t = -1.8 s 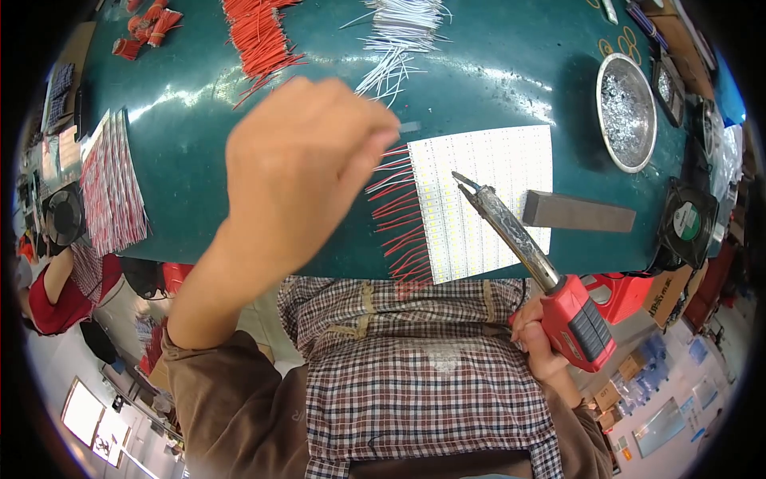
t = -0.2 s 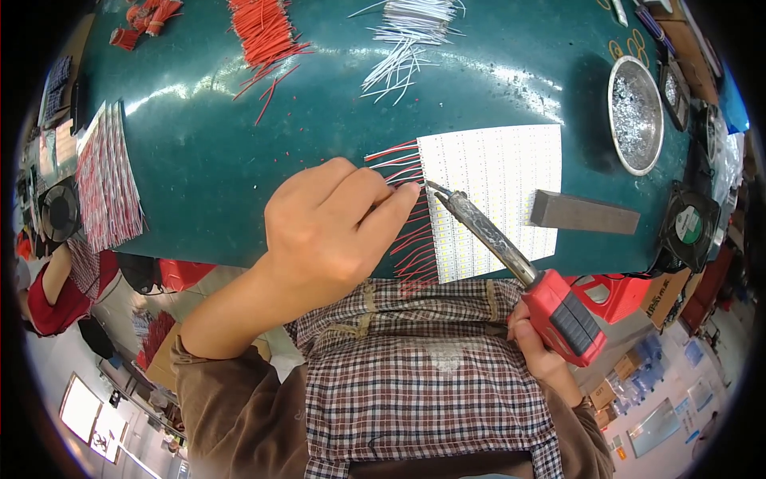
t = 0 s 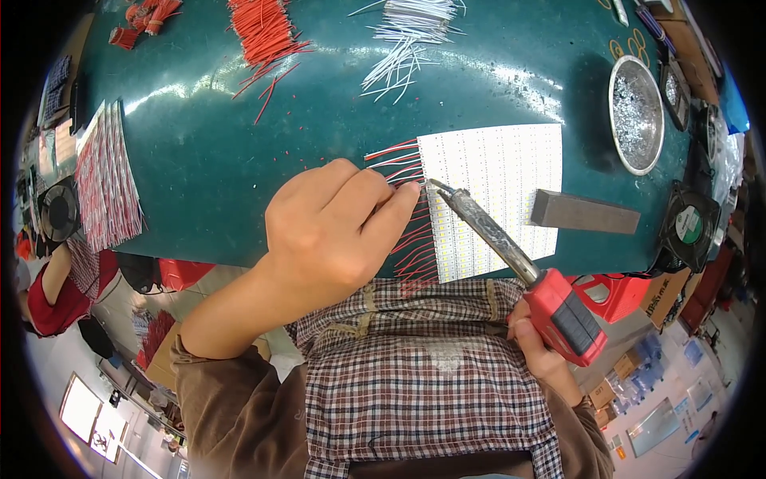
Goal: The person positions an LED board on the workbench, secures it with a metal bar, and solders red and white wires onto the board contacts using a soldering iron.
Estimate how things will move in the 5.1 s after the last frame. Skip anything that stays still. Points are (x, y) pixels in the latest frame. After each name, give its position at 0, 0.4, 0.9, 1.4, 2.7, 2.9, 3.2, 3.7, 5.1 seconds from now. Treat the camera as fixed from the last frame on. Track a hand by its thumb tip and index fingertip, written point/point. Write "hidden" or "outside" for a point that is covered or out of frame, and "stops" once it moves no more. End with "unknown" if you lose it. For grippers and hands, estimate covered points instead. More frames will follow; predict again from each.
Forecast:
left hand: (382, 203)/(413, 184) (379, 204)/(412, 183) (396, 198)/(410, 185) (392, 195)/(411, 183) (391, 201)/(411, 187) (392, 205)/(414, 189) (392, 202)/(412, 191) (390, 208)/(414, 191) (392, 209)/(412, 197)

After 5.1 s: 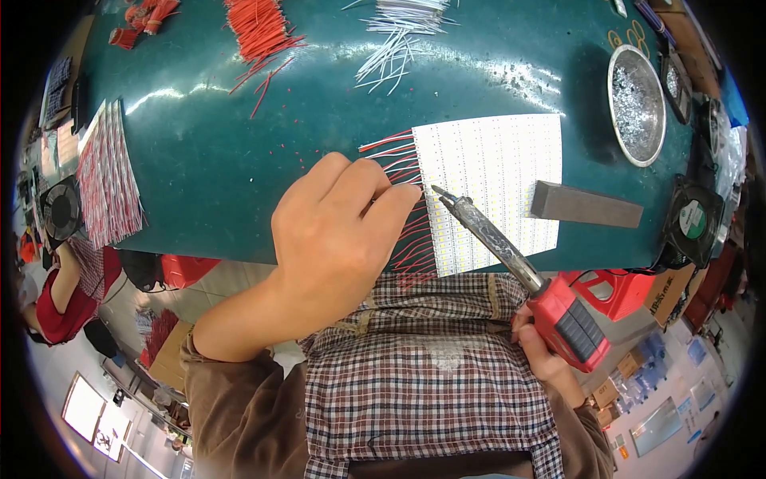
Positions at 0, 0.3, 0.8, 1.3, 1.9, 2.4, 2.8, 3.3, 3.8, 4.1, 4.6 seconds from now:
short white wire: hidden hidden hidden hidden (401, 92) (416, 188) (416, 189) hidden hidden hidden hidden
left hand: (389, 203)/(408, 190) (390, 204)/(408, 189) (392, 201)/(405, 190) (392, 161)/(388, 154) (381, 112)/(364, 108) (383, 204)/(405, 193) (381, 205)/(403, 194) unknown

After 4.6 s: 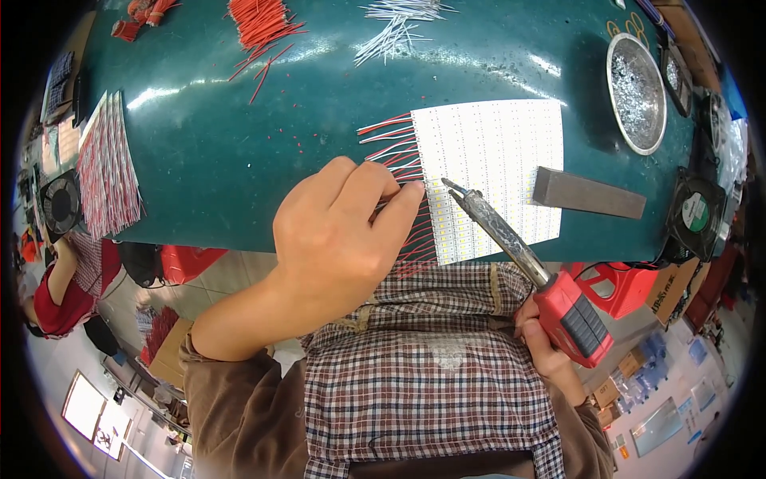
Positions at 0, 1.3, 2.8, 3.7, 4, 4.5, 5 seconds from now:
red soldering gun: (549, 286) (539, 289) (649, 277) (540, 289) (545, 293) (541, 291) (553, 292)
left hand: (386, 200)/(412, 184) (407, 204)/(411, 196) (394, 202)/(406, 196) (399, 200)/(405, 195) (399, 200)/(405, 196) (394, 222)/(419, 205) (395, 224)/(408, 207)
right hand: (509, 326)/(517, 307) (507, 327)/(514, 311) (603, 307)/(609, 283) (507, 329)/(515, 312) (509, 333)/(518, 317) (508, 333)/(517, 314) (514, 330)/(522, 311)

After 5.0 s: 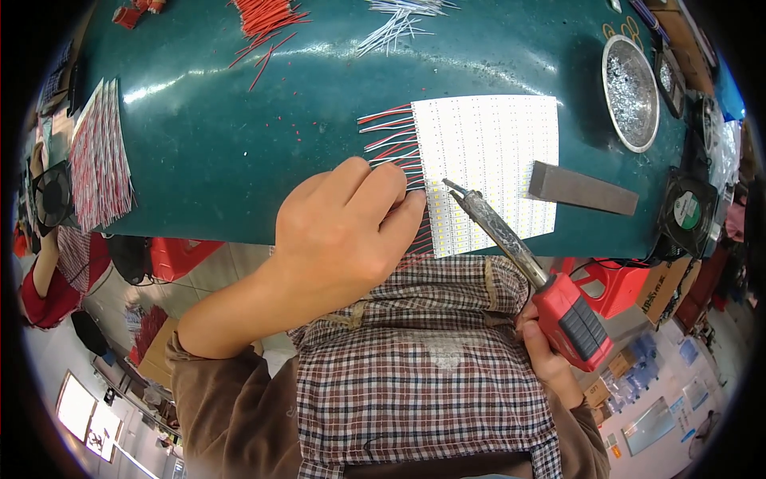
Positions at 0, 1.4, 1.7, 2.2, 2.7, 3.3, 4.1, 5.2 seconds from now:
left hand: (392, 217)/(406, 200) (397, 197)/(405, 196) stops

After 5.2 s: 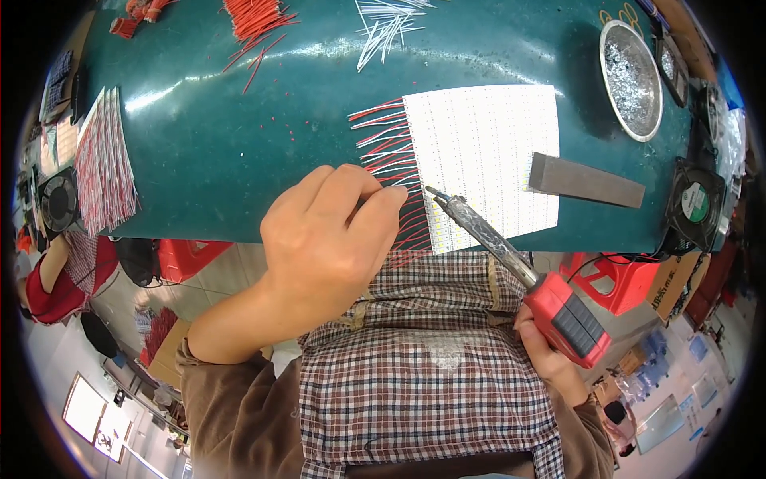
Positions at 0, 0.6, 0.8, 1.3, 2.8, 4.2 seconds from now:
left hand: (377, 207)/(393, 194) (378, 204)/(392, 196) (378, 204)/(390, 195) (389, 211)/(405, 197) (364, 55)/(341, 51) (378, 220)/(387, 218)

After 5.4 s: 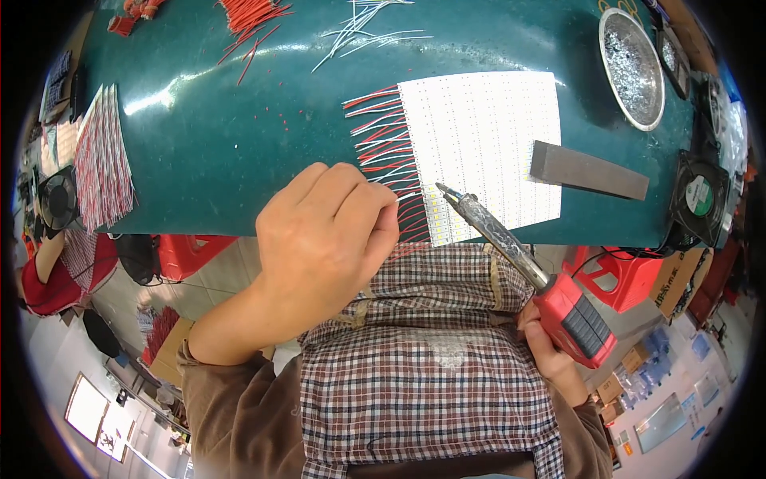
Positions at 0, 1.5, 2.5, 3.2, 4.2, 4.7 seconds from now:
short white wire: (407, 196) (421, 205) (419, 204) (420, 206) stops
left hand: (371, 207)/(380, 205) (382, 227)/(410, 208) (384, 219)/(404, 207) (385, 224)/(405, 208) (387, 234)/(409, 214) (385, 234)/(408, 214)

